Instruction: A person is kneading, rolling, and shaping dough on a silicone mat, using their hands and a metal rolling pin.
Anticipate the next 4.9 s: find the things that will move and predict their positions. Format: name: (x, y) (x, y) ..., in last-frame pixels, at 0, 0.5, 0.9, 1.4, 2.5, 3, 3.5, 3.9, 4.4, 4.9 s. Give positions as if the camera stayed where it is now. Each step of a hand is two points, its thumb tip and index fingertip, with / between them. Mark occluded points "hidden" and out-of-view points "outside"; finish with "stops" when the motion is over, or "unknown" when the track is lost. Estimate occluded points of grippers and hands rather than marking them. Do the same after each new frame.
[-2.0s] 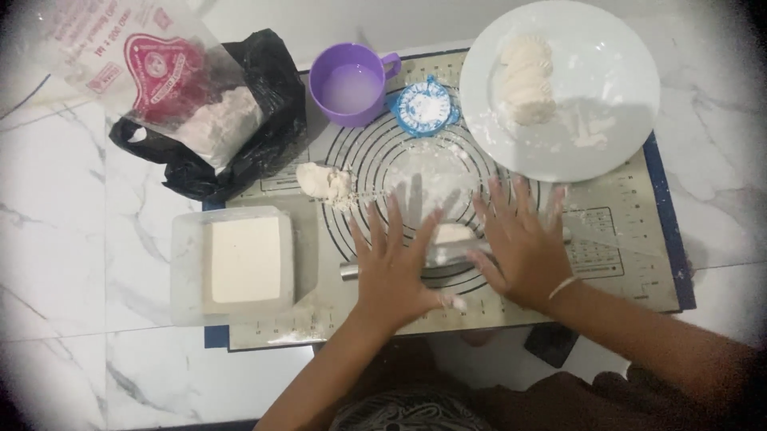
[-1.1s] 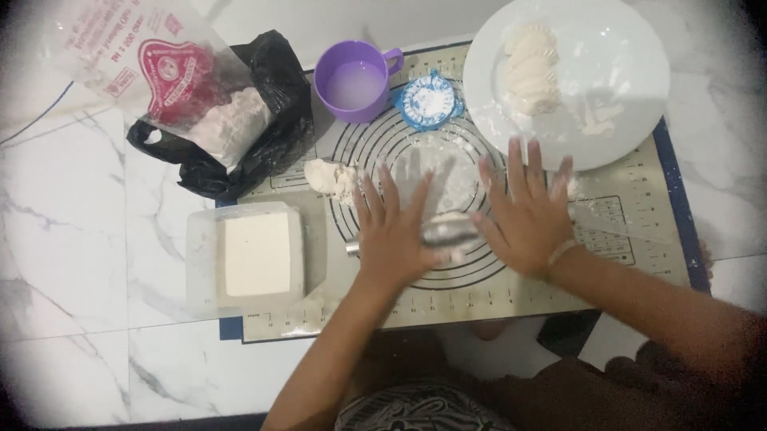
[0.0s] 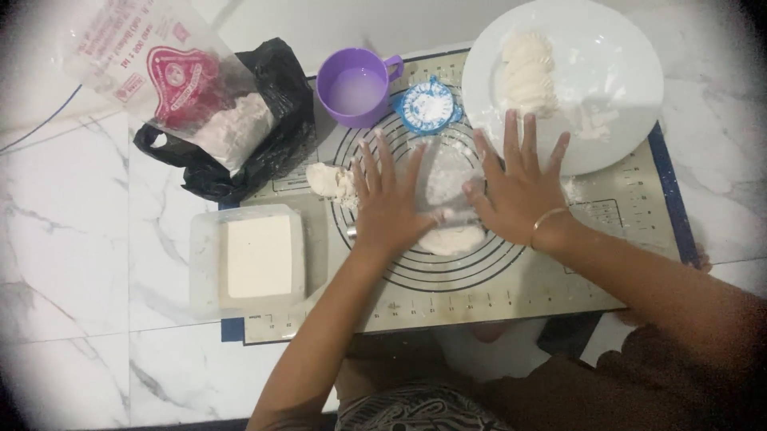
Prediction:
metal rolling pin: (458, 217) (457, 229) (457, 239) (458, 222) (456, 230) (459, 249) (457, 247) (456, 222) (456, 222) (457, 251)
left hand: (461, 214)/(423, 145) (467, 246)/(428, 162) (472, 269)/(438, 182) (469, 240)/(434, 160) (470, 255)/(432, 169) (467, 306)/(441, 206) (475, 296)/(442, 195) (460, 231)/(416, 147) (447, 216)/(409, 144) (465, 296)/(434, 197)
right hand: (467, 186)/(478, 135) (478, 196)/(485, 152) (477, 214)/(477, 166) (471, 195)/(479, 146) (471, 207)/(472, 154) (482, 236)/(477, 186) (481, 232)/(476, 183) (470, 186)/(473, 138) (467, 177)/(476, 129) (477, 240)/(472, 186)

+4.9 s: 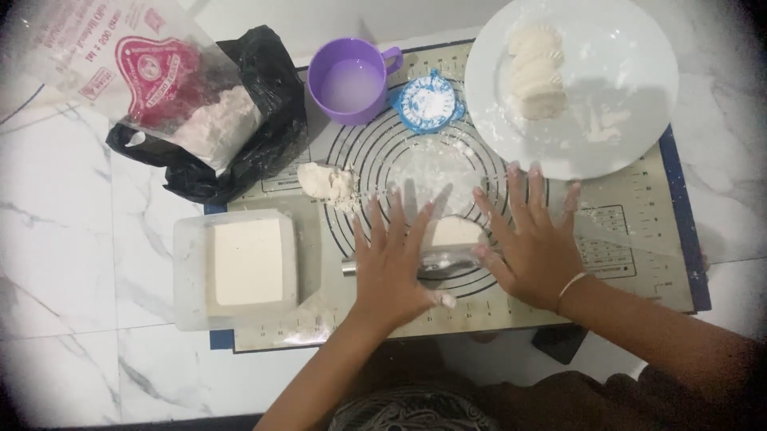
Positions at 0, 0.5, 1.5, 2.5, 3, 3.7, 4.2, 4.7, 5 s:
metal rolling pin: (458, 256) (460, 262) (459, 228) (458, 259) (459, 226) (460, 226) (461, 268) (491, 212) (486, 189)
left hand: (467, 308)/(434, 199) (467, 323)/(429, 205) (471, 240)/(435, 147) (472, 309)/(440, 196) (473, 217)/(423, 133) (476, 223)/(427, 133) (446, 343)/(441, 215) (447, 287)/(441, 246) (465, 279)/(463, 217)
right hand: (478, 244)/(475, 187) (476, 260)/(468, 203) (479, 188)/(483, 136) (475, 242)/(473, 188) (476, 178)/(485, 126) (473, 170)/(481, 120) (487, 279)/(488, 228) (524, 234)/(538, 232) (518, 215)/(530, 193)

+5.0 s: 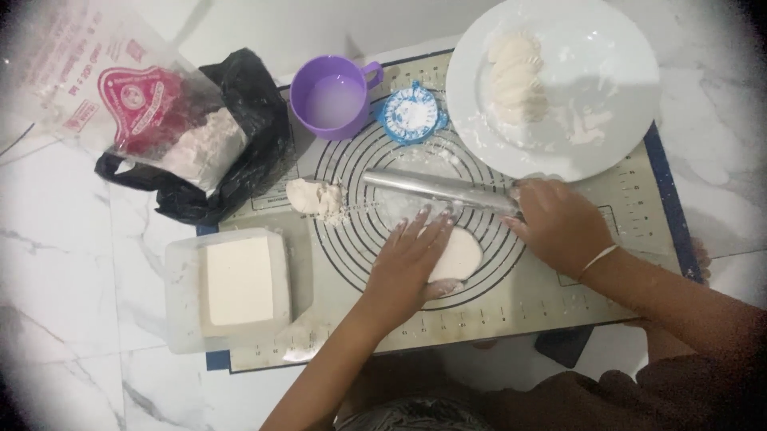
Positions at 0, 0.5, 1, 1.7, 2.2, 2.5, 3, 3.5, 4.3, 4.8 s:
flattened oval piece of dough: (448, 254) (445, 251) (441, 252) (439, 251) (434, 249) (433, 251) (440, 249) (440, 251) stops
left hand: (457, 287)/(452, 225) (452, 288)/(437, 206) (440, 287)/(432, 218) (444, 296)/(429, 213) (360, 264)/(376, 183) (362, 264)/(376, 187) (354, 257)/(376, 190) (350, 258)/(382, 186) (357, 241)/(382, 188) (359, 239)/(383, 187)
right hand: (509, 219)/(520, 196) (471, 246)/(467, 218) (460, 302)/(441, 226) (454, 310)/(440, 227) (443, 318)/(423, 235) (444, 336)/(415, 248) (465, 346)/(432, 277) (451, 346)/(421, 286) (422, 285)/(408, 232) (428, 287)/(413, 219)

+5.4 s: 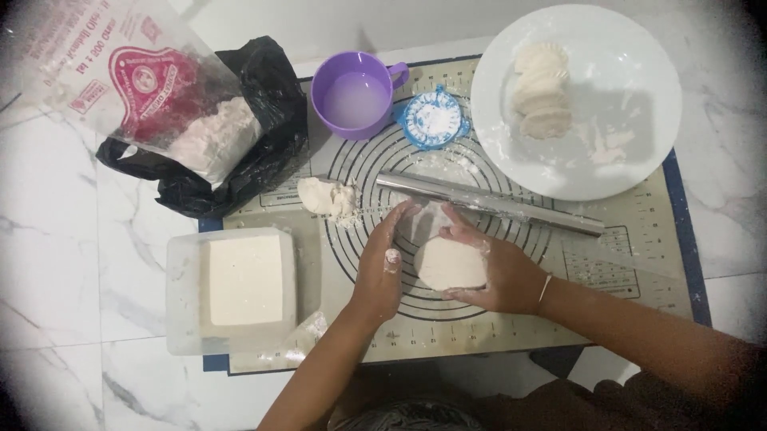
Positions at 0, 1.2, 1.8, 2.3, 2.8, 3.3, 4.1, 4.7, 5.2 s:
flattened oval piece of dough: (452, 263) (459, 264) (442, 270) (486, 283) (452, 271) (455, 279) (469, 276) (457, 264) (459, 268)
left hand: (389, 249)/(405, 200) (459, 290)/(460, 240) (540, 277)/(511, 194) (531, 246)/(475, 139) (536, 281)/(508, 178) (542, 300)/(516, 179) (475, 329)/(491, 251) (457, 301)/(477, 251) (462, 300)/(481, 251)
right hand: (444, 300)/(437, 232) (465, 350)/(456, 273) (604, 281)/(604, 255) (594, 281)/(605, 261) (593, 281)/(600, 255) (591, 278)/(594, 246) (592, 279)/(596, 245) (594, 278)/(604, 252) (594, 278)/(607, 253)

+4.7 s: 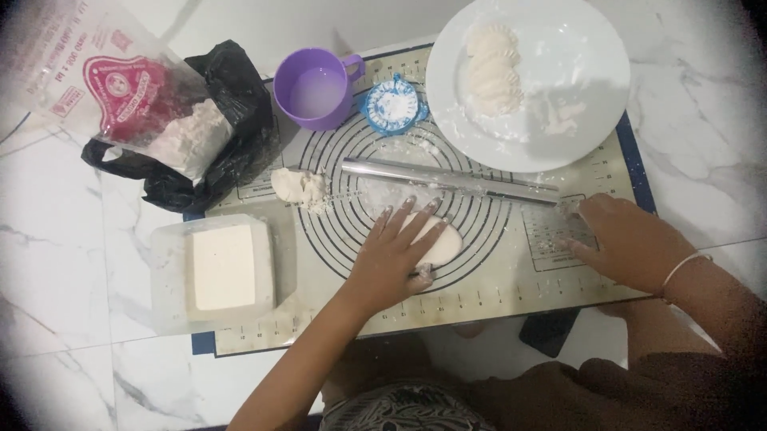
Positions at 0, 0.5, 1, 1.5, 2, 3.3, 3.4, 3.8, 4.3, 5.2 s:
flattened oval piece of dough: (428, 241) (428, 241) (433, 243) (411, 241) (408, 237) (432, 239) (431, 240) (428, 238) (427, 234) (434, 244)
clear plastic strip: (552, 221) (552, 221) (552, 221) (544, 235) (542, 238) (542, 232) (543, 233) (537, 233) (534, 233) (480, 224)
left hand: (431, 277)/(444, 226) (432, 274)/(446, 224) (466, 269)/(447, 200) (496, 255)/(485, 187) (497, 231)/(481, 164) (463, 237)/(453, 159) (444, 263)/(438, 184) (418, 275)/(416, 203) (417, 272)/(415, 204) (434, 269)/(437, 204)
right hand: (565, 247)/(575, 223) (567, 248)/(579, 224) (575, 253)/(581, 244) (568, 261)/(579, 246) (572, 258)/(579, 246) (571, 252)/(571, 234) (573, 254)/(572, 237) (572, 251)/(577, 242) (571, 252)/(572, 224) (538, 247)/(519, 240)

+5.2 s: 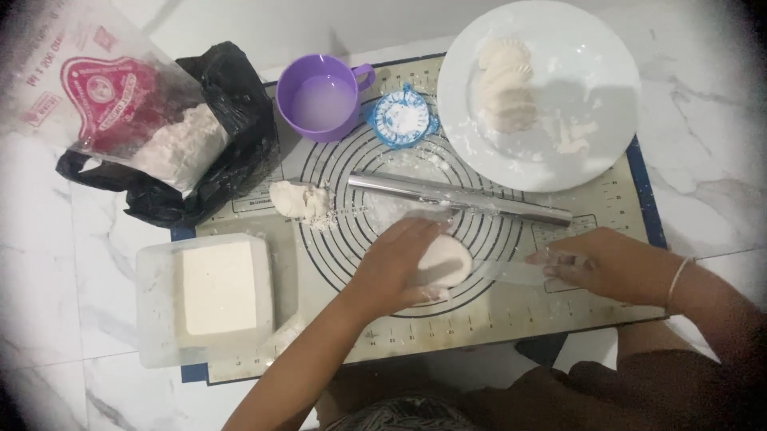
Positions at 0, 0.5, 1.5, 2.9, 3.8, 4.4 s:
clear plastic strip: (521, 273) (516, 262) (480, 257) (474, 262) (485, 258) (479, 249)
left hand: (445, 296)/(448, 227) (401, 269)/(418, 209) (340, 266)/(380, 196) (323, 246)/(377, 192) (316, 247)/(372, 193) (314, 243)/(374, 192)
right hand: (548, 271)/(526, 261) (545, 260)/(527, 252) (476, 265)/(479, 267) (472, 265)/(474, 277) (489, 254)/(490, 262) (483, 244)/(478, 248)

